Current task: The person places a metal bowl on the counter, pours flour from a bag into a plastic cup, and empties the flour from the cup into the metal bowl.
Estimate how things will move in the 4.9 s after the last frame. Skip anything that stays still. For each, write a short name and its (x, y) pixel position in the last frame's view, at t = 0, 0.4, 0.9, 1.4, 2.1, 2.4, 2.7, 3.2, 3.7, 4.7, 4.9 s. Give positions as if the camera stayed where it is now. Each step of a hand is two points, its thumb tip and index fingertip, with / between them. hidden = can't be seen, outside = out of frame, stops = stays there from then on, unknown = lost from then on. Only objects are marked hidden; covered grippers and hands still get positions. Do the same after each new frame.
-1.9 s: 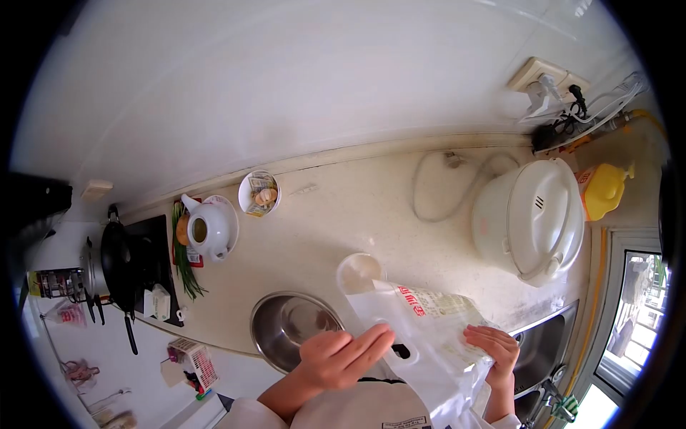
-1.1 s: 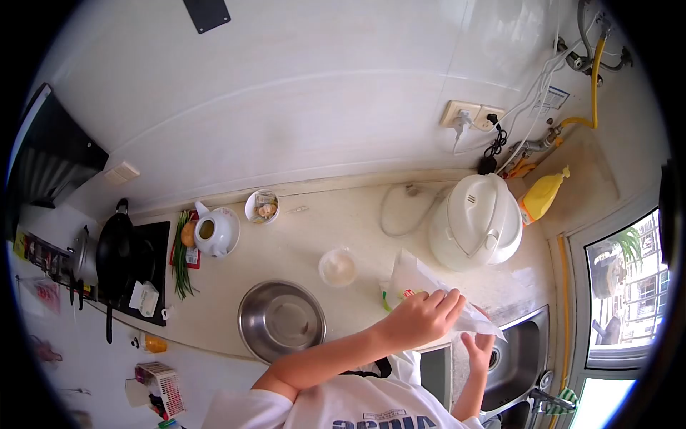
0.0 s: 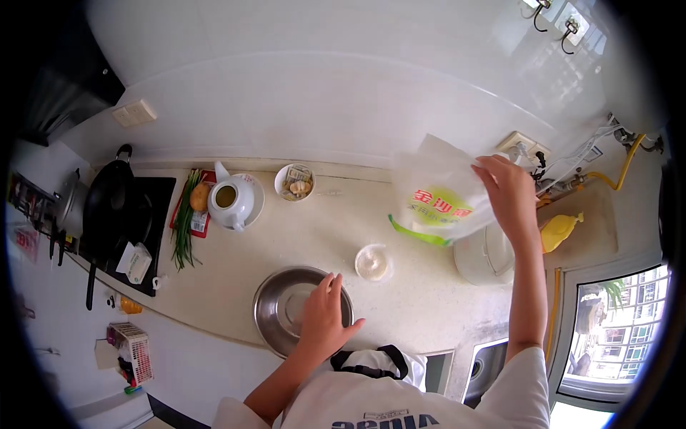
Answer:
white and green flour bag: (439, 195) (410, 169) stops
translucent plastic cup: (373, 263) (373, 263) (346, 250) (342, 243) (346, 233) (345, 233) (350, 238) (353, 239) (347, 241) (333, 240) (331, 240)
left hand: (361, 319)/(341, 278) (383, 281)/(372, 236) (355, 267)/(338, 232) (351, 261)/(334, 227) (350, 254)/(338, 217) (355, 252)/(332, 214) (360, 254)/(331, 213) (359, 258)/(336, 211) (348, 256)/(334, 215) (340, 258)/(324, 223) (339, 258)/(323, 223)
right hand: (482, 168)/(481, 165) (446, 139)/(450, 118) (415, 277)/(419, 267) (400, 264)/(405, 253) (410, 284)/(419, 268) (415, 289)/(427, 274) (426, 300)/(439, 285) (429, 302)/(445, 288) (393, 267)/(400, 248) (374, 242)/(382, 237) (370, 244)/(372, 242)

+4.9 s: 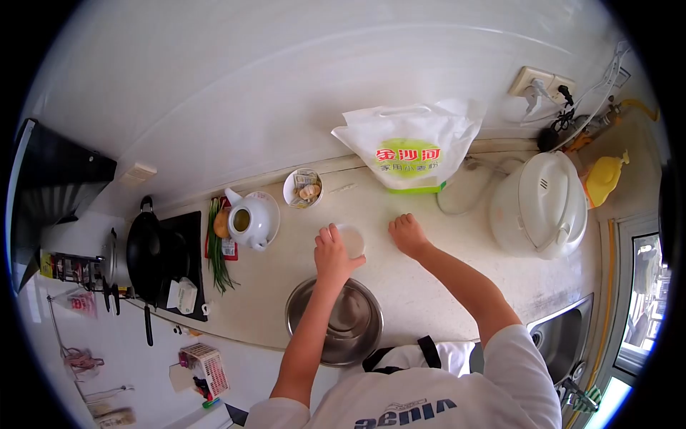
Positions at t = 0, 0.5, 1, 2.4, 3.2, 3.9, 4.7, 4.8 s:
left hand: (358, 258)/(333, 227) (316, 252)/(279, 238) (256, 327)/(247, 315) (282, 354)/(317, 347) (284, 309)/(313, 306) (276, 303)/(301, 299) (267, 302)/(289, 297) (268, 300)/(290, 295)
right hand: (396, 233)/(397, 230) (375, 265)/(384, 265) (333, 324)/(331, 319) (397, 262)/(413, 239) (390, 234)/(401, 218) (389, 214)/(393, 215) (344, 245)/(346, 243) (342, 247)/(346, 246)

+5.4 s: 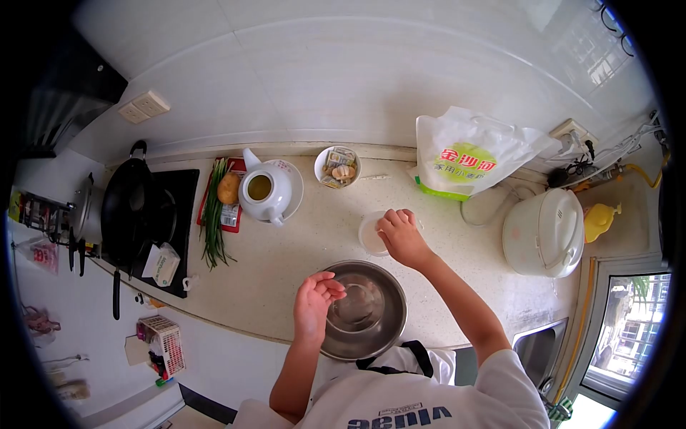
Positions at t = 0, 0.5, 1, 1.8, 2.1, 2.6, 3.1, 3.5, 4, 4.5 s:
white and green flour bag: (469, 153) (469, 153) (469, 153) (510, 162) (557, 264) (527, 310) (492, 291) (484, 283) (476, 279) (471, 278)
translucent plastic cup: (374, 234) (374, 234) (374, 234) (374, 234) (431, 248) stops
left hand: (306, 278)/(331, 276) (342, 266)/(359, 259) (381, 264)/(426, 242) (396, 251)/(388, 205) (435, 271)/(428, 227) (496, 336)/(493, 307) (489, 320)/(496, 317) (491, 311)/(508, 313) (499, 305)/(518, 303) (504, 300)/(525, 299)
right hand: (379, 233)/(383, 231) (387, 229)/(396, 234) (382, 301)/(386, 260) (530, 197)/(523, 210) (567, 302)/(556, 309) (554, 342)/(545, 358) (529, 309)/(537, 334) (517, 295)/(531, 317) (508, 283)/(529, 304) (501, 280)/(525, 298)

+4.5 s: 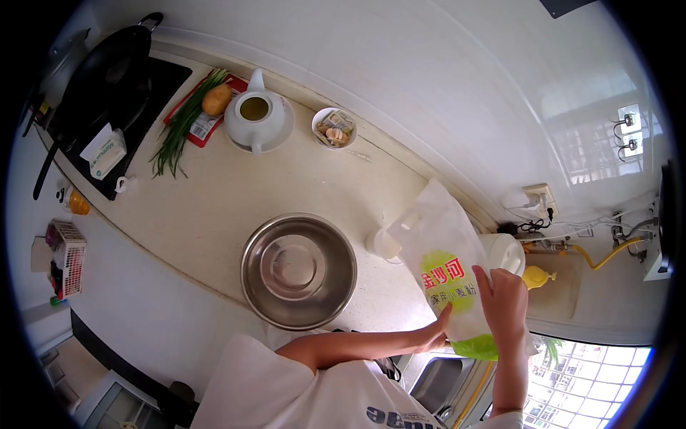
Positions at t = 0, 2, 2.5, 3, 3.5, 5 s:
left hand: (451, 304)/(467, 311) (448, 299)/(461, 305) (449, 292)/(462, 297) stops
right hand: (478, 270)/(493, 292) (480, 267)/(494, 289) (475, 257)/(491, 279) (477, 261)/(491, 282) (473, 268)/(486, 287) (464, 288)/(473, 298)

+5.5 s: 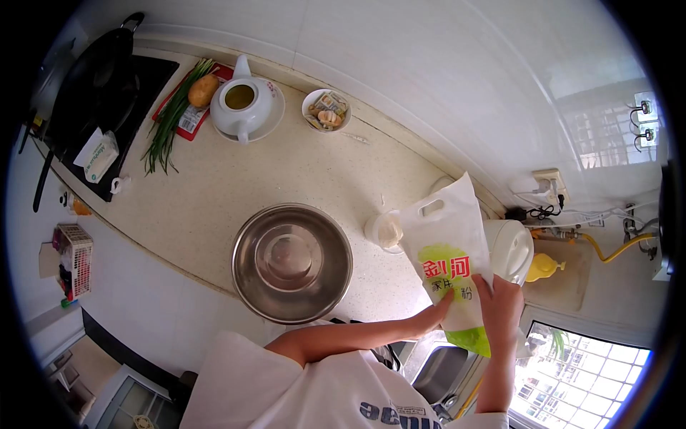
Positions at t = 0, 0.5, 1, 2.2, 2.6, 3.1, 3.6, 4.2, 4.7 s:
left hand: (453, 292)/(464, 297) (455, 294)/(466, 300) (454, 296)/(466, 302) (453, 291)/(464, 297) (452, 295)/(462, 302) (455, 305)/(463, 307) stops
right hand: (478, 278)/(487, 287) (486, 273)/(495, 283) (483, 275)/(492, 282) (476, 286)/(484, 290) (482, 284)/(489, 281) (489, 279)/(497, 281) (489, 282)/(496, 278) (485, 282)/(492, 277) (483, 278)/(491, 273)

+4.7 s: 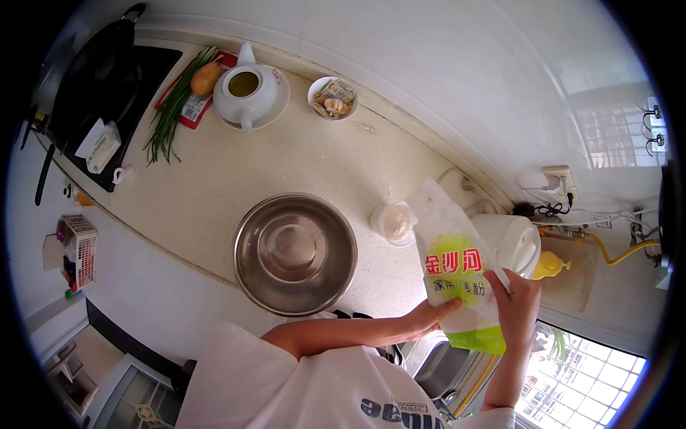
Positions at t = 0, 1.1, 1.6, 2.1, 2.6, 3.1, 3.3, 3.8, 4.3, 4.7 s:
left hand: (460, 301)/(466, 295) (459, 308)/(468, 311) (462, 309)/(469, 307) (462, 307)/(469, 306) (461, 303)/(468, 304) (460, 306)/(467, 306) (461, 306)/(467, 306) (460, 303)/(467, 303) (459, 304)/(466, 306) (457, 307)/(464, 310)
right hand: (490, 276)/(498, 271) (492, 261)/(501, 266) (493, 269)/(499, 269) (493, 274)/(499, 274) (494, 274)/(499, 273) (492, 279)/(497, 280) (493, 280)/(499, 280) (493, 278)/(499, 279) (495, 280)/(501, 284) (499, 282)/(504, 285)

